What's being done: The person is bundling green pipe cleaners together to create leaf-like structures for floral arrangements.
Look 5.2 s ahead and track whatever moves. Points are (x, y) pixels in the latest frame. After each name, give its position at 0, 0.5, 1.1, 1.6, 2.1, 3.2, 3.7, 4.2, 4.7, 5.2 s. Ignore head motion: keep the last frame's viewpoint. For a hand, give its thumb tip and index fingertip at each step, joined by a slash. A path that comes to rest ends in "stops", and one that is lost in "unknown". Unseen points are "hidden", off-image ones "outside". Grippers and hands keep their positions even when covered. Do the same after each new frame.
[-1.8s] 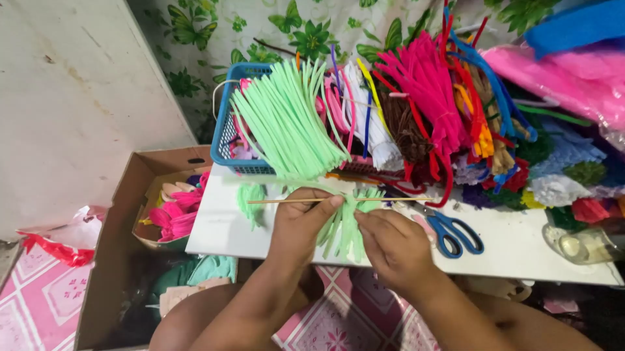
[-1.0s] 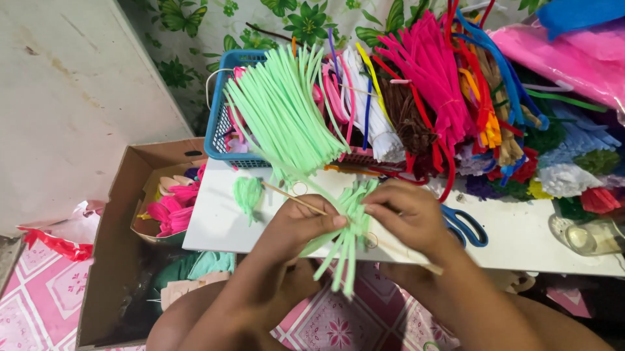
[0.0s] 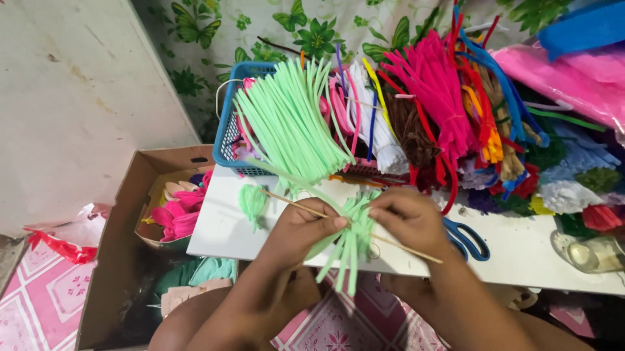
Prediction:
thin wooden skewer: (353, 227) (348, 222) (336, 208) (339, 216) (338, 204) hidden hidden (390, 216) stops
mint green pipe cleaner leaf bundle: (353, 234) (350, 230) (344, 223) (343, 228) (347, 219) (367, 224) (377, 252) (386, 233) (388, 235) (390, 246)
left hand: (347, 222)/(341, 223) (344, 222)/(339, 221) (331, 208)/(328, 210) (333, 216)/(328, 218) (332, 204)/(328, 207) (355, 211)/(351, 213) (360, 236)/(363, 242) (364, 236)/(372, 220) (368, 236)/(370, 237) (368, 231)/(377, 233)
right hand: (374, 212)/(373, 211) (374, 213)/(372, 212) (380, 212)/(381, 214) (375, 215)/(378, 220) (387, 206)/(377, 203) (380, 215)/(376, 207) (387, 230)/(384, 239) (404, 219)/(395, 212) (400, 223)/(402, 222) (404, 225)/(400, 232)

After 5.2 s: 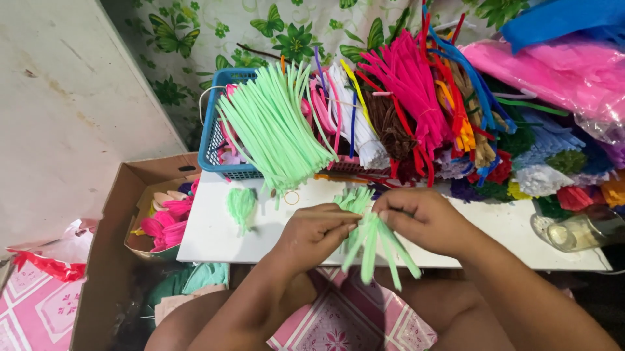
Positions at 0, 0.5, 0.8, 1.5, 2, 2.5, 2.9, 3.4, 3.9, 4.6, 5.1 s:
thin wooden skewer: (376, 207) (378, 206) (379, 207) (380, 209) (379, 219) (377, 229) (376, 238) (373, 206) (362, 202) (348, 196) (341, 206)
mint green pipe cleaner leaf bundle: (373, 239) (379, 226) (387, 253) (381, 228) (380, 229) (368, 225) (385, 254) (369, 228) (371, 249) (352, 212) (349, 219)
left hand: (351, 226)/(360, 226) (349, 227)/(360, 223) (347, 228)/(349, 229) (355, 237)/(359, 238) (354, 232)/(356, 236) (347, 215)/(344, 220) (346, 229)/(346, 232) (344, 208)/(348, 211) (348, 235)/(336, 238) (318, 193)/(320, 188) (343, 211)/(336, 210)
right hand: (387, 218)/(383, 225) (396, 207)/(386, 209) (394, 234)/(397, 235) (389, 212)/(386, 209) (389, 213)/(392, 214) (381, 210)/(387, 211) (390, 234)/(388, 236) (387, 211)/(382, 217) (377, 232)/(387, 232) (379, 213)/(366, 198) (368, 219)/(364, 220)

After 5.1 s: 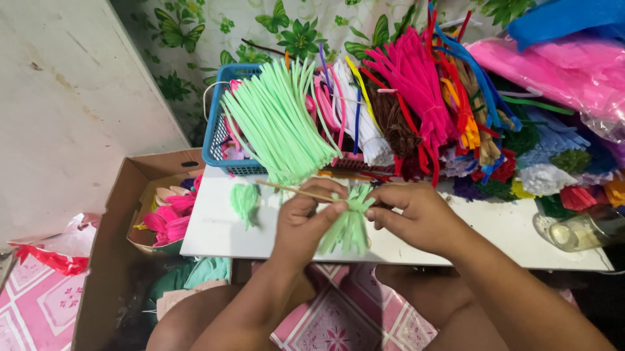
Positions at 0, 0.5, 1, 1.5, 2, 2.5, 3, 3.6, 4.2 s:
mint green pipe cleaner leaf bundle: (353, 214) (345, 204) (293, 188) (347, 206) (347, 217) (347, 217) (331, 193) (356, 208) (410, 169)
left hand: (347, 207)/(339, 205) (339, 198)/(337, 190) (287, 171)/(284, 169) (345, 200)/(343, 187) (342, 212)/(344, 209) (329, 208)/(336, 207) (307, 184)/(311, 180) (342, 197)/(346, 195) (337, 205)/(340, 197)
right hand: (371, 215)/(367, 216) (360, 203)/(355, 193) (380, 209)/(376, 204) (354, 213)/(351, 202) (358, 221)/(357, 217) (361, 209)/(360, 204) (387, 193)/(382, 177) (370, 202)/(365, 199) (431, 152)/(429, 144)

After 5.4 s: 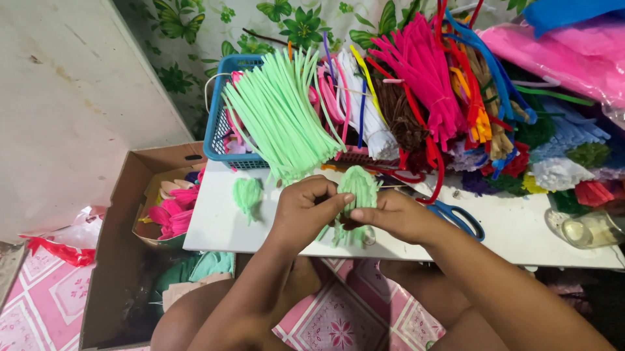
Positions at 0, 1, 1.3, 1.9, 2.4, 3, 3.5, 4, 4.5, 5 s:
mint green pipe cleaner leaf bundle: (356, 192) (349, 212) (353, 231) (352, 221) (355, 217) (358, 219) (335, 190) (346, 197) (355, 200) (352, 205)
left hand: (347, 199)/(337, 210) (364, 224)/(354, 238) (358, 246)/(369, 240) (362, 231)/(344, 247) (379, 240)/(375, 243) (378, 238)/(381, 244) (356, 195)/(364, 182) (365, 199)/(374, 185) (356, 205)/(372, 199) (356, 212)/(356, 172)
right hand: (358, 214)/(352, 223) (362, 213)/(358, 196) (365, 220)/(360, 216) (360, 217)/(360, 215) (367, 206)/(363, 197) (372, 214)/(357, 203) (349, 212)/(343, 216) (346, 224)/(341, 226) (350, 224)/(344, 231) (352, 224)/(359, 237)

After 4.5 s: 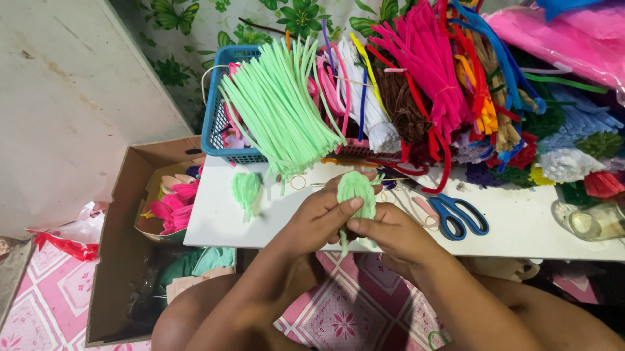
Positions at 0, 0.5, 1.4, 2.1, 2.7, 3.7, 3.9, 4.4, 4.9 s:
mint green pipe cleaner leaf bundle: (355, 195) (352, 201) (355, 231) (345, 252) (341, 252) (345, 245) (355, 234) (377, 220) (381, 234)
left hand: (356, 201)/(373, 194) (356, 208)/(356, 166) (368, 239)/(354, 242) (360, 246)/(373, 257) (356, 236)/(349, 244) (366, 231)/(369, 235) (366, 231)/(357, 242) (369, 232)/(364, 242) (374, 246)/(369, 246)
right hand: (350, 220)/(344, 227) (353, 219)/(359, 232) (380, 214)/(363, 190) (379, 241)/(357, 216) (365, 233)/(372, 231) (384, 216)/(383, 211) (385, 234)/(386, 226) (390, 231)/(390, 229) (376, 224)/(390, 222)

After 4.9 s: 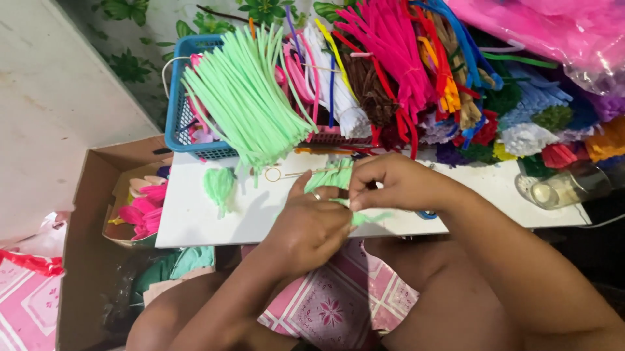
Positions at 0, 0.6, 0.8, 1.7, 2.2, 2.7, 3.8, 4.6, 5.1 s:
mint green pipe cleaner leaf bundle: (356, 216) (349, 217) (348, 210) (332, 180) (354, 148) (348, 139) (325, 180) (334, 208) (336, 172)
left hand: (350, 229)/(346, 230) (345, 228)/(335, 234) (343, 214)/(347, 225) (343, 246)/(349, 214) unknown
right hand: (352, 207)/(365, 204) (353, 209)/(359, 205) (354, 207)/(356, 203) (365, 198)/(364, 198) (368, 183)/(373, 179) (353, 177)/(356, 178) (336, 171)/(336, 166) (355, 191)/(347, 186) (351, 159)/(345, 154)

